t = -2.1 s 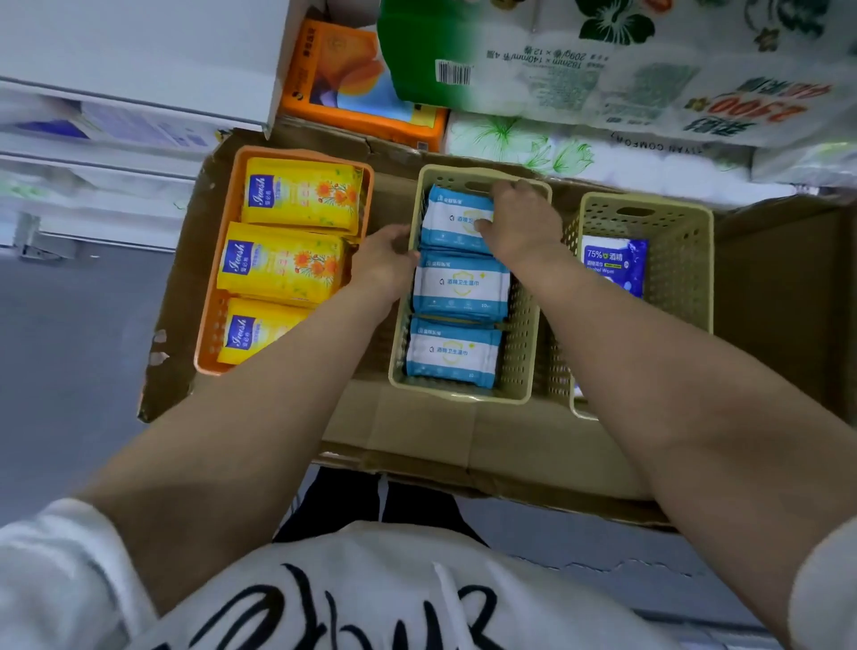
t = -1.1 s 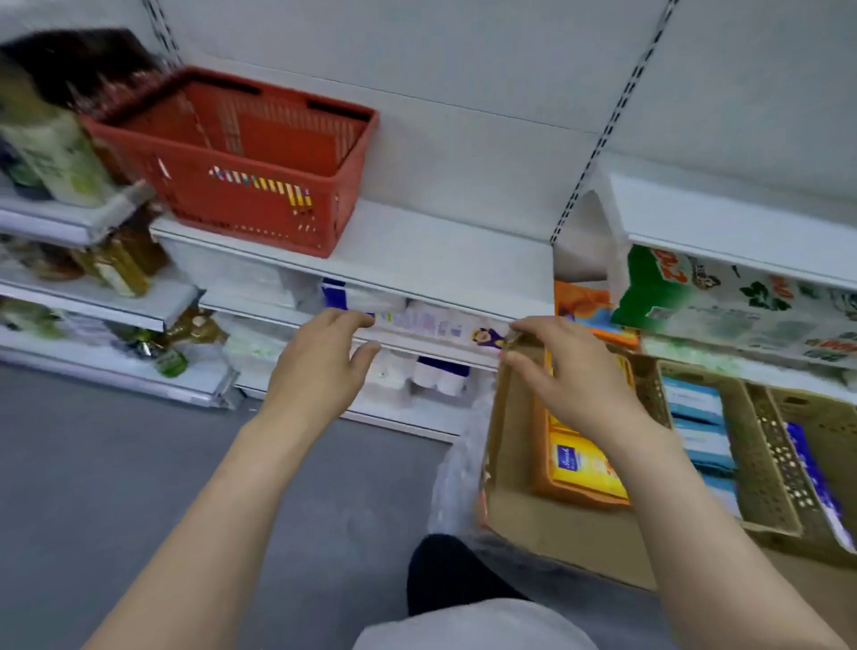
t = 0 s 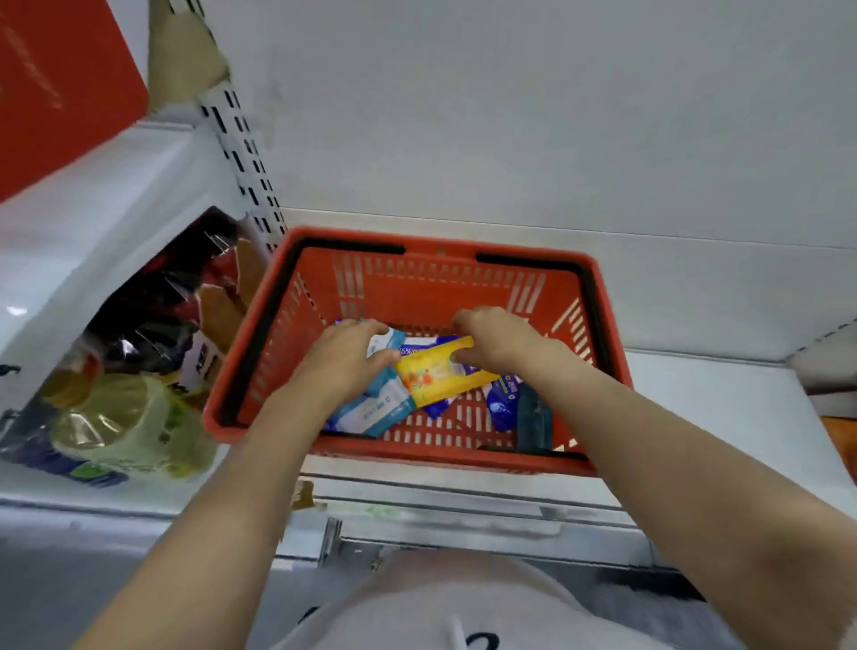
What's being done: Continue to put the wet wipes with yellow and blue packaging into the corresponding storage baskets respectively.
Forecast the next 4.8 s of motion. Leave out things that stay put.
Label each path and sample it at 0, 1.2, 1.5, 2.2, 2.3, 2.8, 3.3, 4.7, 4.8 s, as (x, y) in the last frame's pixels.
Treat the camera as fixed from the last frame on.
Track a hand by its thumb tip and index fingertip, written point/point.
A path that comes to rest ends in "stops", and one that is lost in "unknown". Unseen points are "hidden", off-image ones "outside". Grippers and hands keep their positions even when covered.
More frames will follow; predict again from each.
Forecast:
yellow wet wipe pack: (445, 371) (478, 329) (485, 330) (485, 322) (491, 310) (601, 336) outside outside outside
light blue wet wipe pack: (379, 348) (379, 348) (375, 359) (392, 367) (409, 334) (497, 360) outside outside outside
left hand: (394, 351)/(383, 328) (410, 317)/(398, 295) (394, 360)/(391, 324) (407, 360)/(394, 350) (415, 331)/(408, 327) (492, 348)/(483, 332) outside outside outside
right hand: (454, 359)/(459, 330) (473, 320)/(506, 314) (480, 317)/(513, 322) (484, 314)/(513, 320) (493, 301)/(524, 312) (615, 342)/(633, 356) outside outside outside

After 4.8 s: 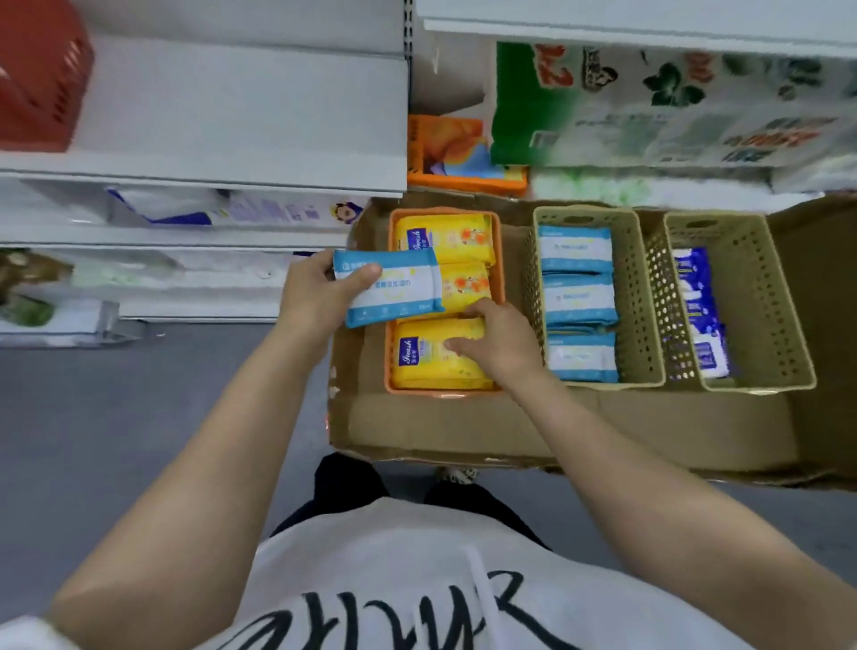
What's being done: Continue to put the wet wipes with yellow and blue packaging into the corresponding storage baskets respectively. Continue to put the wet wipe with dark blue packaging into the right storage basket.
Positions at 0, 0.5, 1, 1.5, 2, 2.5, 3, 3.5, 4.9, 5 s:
light blue wet wipe pack: (388, 284) (393, 303) (479, 277) (617, 290) (578, 359) (575, 358) (583, 358) stops
left hand: (379, 264)/(367, 262) (381, 284)/(369, 281) (472, 258)/(463, 253) (562, 275)/(547, 267) (547, 317)/(535, 296) (547, 317)/(534, 295) (548, 309)/(527, 291) (249, 338)/(234, 304) outside outside
right hand: (444, 343)/(465, 314) (439, 353)/(458, 328) (552, 257)/(548, 244) (618, 286)/(618, 278) (576, 352)/(573, 336) (577, 345)/(579, 326) (584, 344)/(589, 330) (421, 267)/(424, 229) outside outside

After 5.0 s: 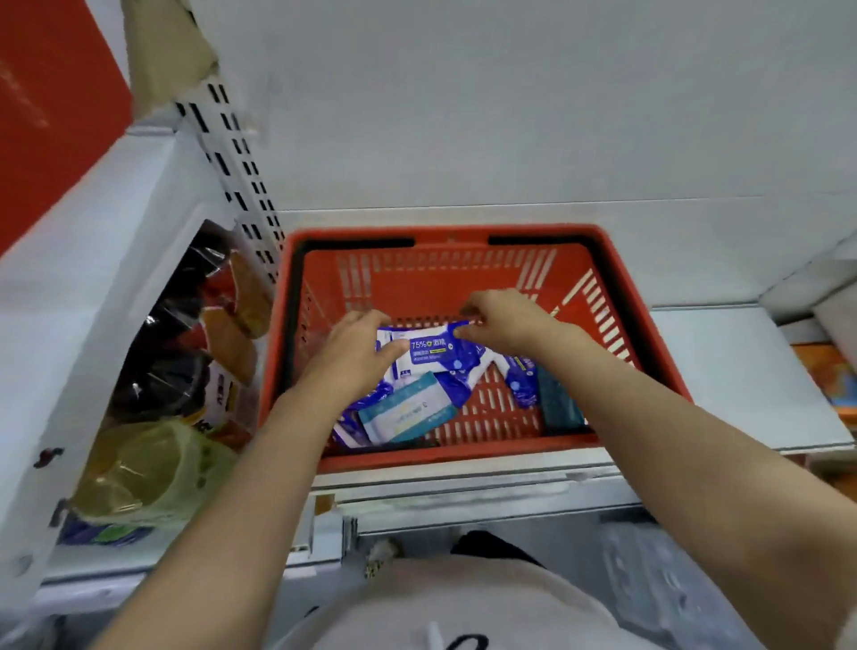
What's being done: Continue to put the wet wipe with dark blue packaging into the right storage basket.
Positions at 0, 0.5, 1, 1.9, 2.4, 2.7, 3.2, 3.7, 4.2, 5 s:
dark blue alcohol wipe pack: (434, 348) (445, 359) (511, 317) (515, 293) (577, 322) (743, 400) outside outside outside outside
dark blue alcohol wipe pack: hidden (367, 376) (368, 373) (430, 312) (478, 337) (616, 403) outside outside outside outside
left hand: (404, 340)/(389, 319) (401, 346)/(379, 322) (389, 374)/(380, 327) (427, 304)/(408, 291) (476, 348)/(458, 317) (606, 406)/(588, 361) outside outside outside outside
right hand: (457, 334)/(466, 317) (448, 366)/(446, 332) (505, 309)/(509, 302) (521, 279)/(521, 284) (599, 308)/(590, 310) (771, 386)/(759, 384) outside outside outside outside

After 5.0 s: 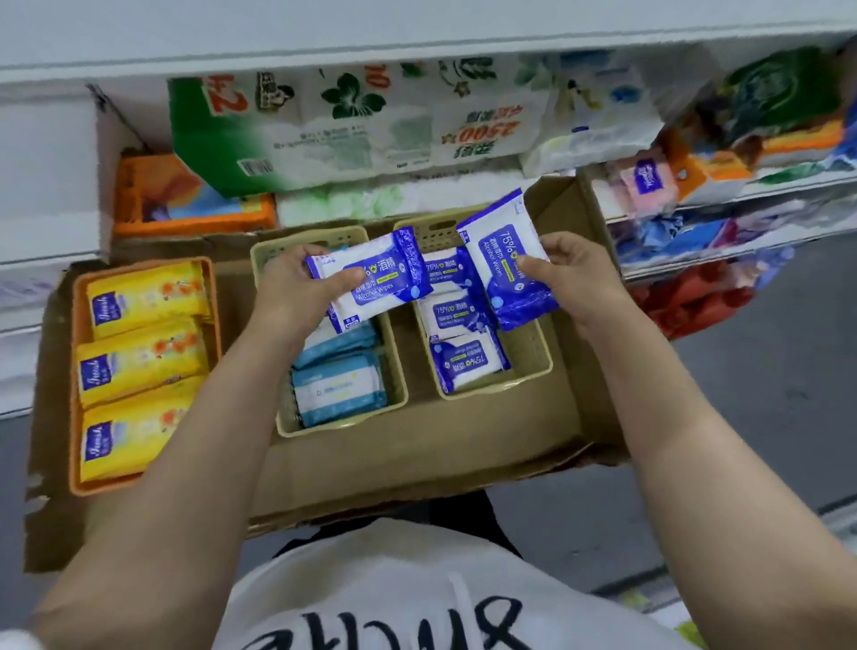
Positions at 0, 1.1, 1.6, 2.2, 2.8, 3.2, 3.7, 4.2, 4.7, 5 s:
dark blue alcohol wipe pack: (508, 260) (452, 264) stops
dark blue alcohol wipe pack: (370, 277) (430, 278) (461, 303) (463, 311) stops
left hand: (365, 273)/(339, 261) (420, 271)/(404, 270) (424, 295)/(407, 273) (431, 293)/(414, 267) (426, 296)/(399, 280) (272, 455)/(228, 426) outside outside outside outside
right hand: (515, 259)/(525, 249) (428, 240)/(423, 232) (454, 295)/(449, 282) (461, 298)/(460, 284) (464, 290)/(465, 275) (420, 317)/(404, 277) outside outside outside outside

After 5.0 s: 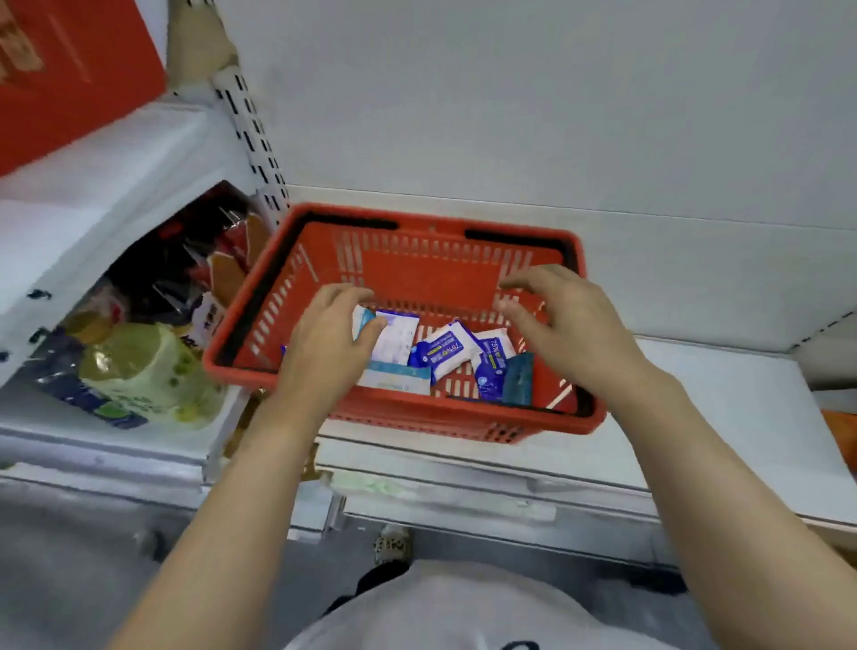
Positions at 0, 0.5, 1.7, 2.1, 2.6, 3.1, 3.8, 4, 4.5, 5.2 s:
dark blue alcohol wipe pack: (446, 350) (446, 350) (526, 280) (512, 257) (588, 274) outside hidden hidden hidden outside
dark blue alcohol wipe pack: (491, 362) (491, 362) (470, 373) (446, 278) (492, 278) outside outside outside outside outside
left hand: (376, 319)/(369, 297) (367, 318)/(359, 299) (464, 380)/(466, 348) (447, 288)/(442, 282) (497, 287)/(494, 280) outside outside outside outside outside
right hand: (503, 304)/(502, 286) (431, 347)/(432, 323) (521, 279)/(549, 276) (507, 262)/(537, 265) (594, 283)/(616, 291) outside unknown

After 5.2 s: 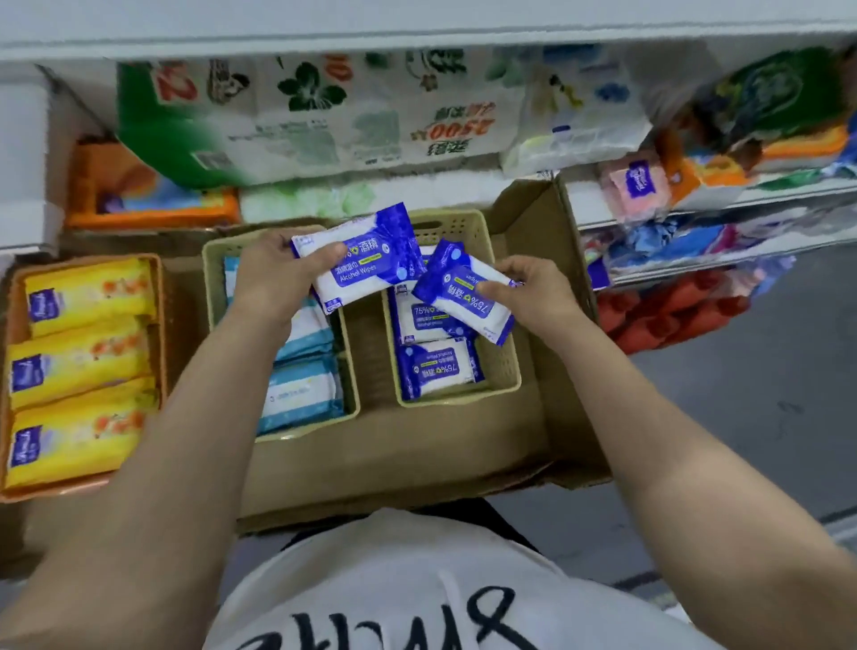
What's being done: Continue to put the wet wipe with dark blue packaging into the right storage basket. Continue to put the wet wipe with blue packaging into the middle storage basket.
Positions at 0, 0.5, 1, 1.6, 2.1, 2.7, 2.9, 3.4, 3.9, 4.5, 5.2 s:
dark blue alcohol wipe pack: (467, 291) (440, 370) (443, 366) (443, 366) (443, 366) (443, 366) (443, 366) (443, 366) (443, 366) (443, 366) hidden
dark blue alcohol wipe pack: (358, 256) (371, 314) (428, 316) (421, 253) (425, 279) (441, 259) (428, 270) (422, 269) (421, 268) (427, 322) hidden
left hand: (343, 249)/(323, 243) (355, 304)/(329, 313) (413, 304)/(391, 300) (409, 262)/(389, 264) (409, 260)/(407, 253) (395, 277)/(379, 272) (391, 287)/(378, 280) (394, 289)/(382, 282) (393, 289)/(380, 280) (267, 422)/(232, 390) outside
right hand: (475, 287)/(486, 280) (441, 358)/(440, 342) (416, 288)/(411, 278) (428, 256)/(427, 251) (434, 250)/(430, 234) (443, 246)/(446, 237) (428, 257)/(427, 248) (417, 281)/(421, 250) (417, 279)/(424, 247) (413, 321)/(398, 274) outside

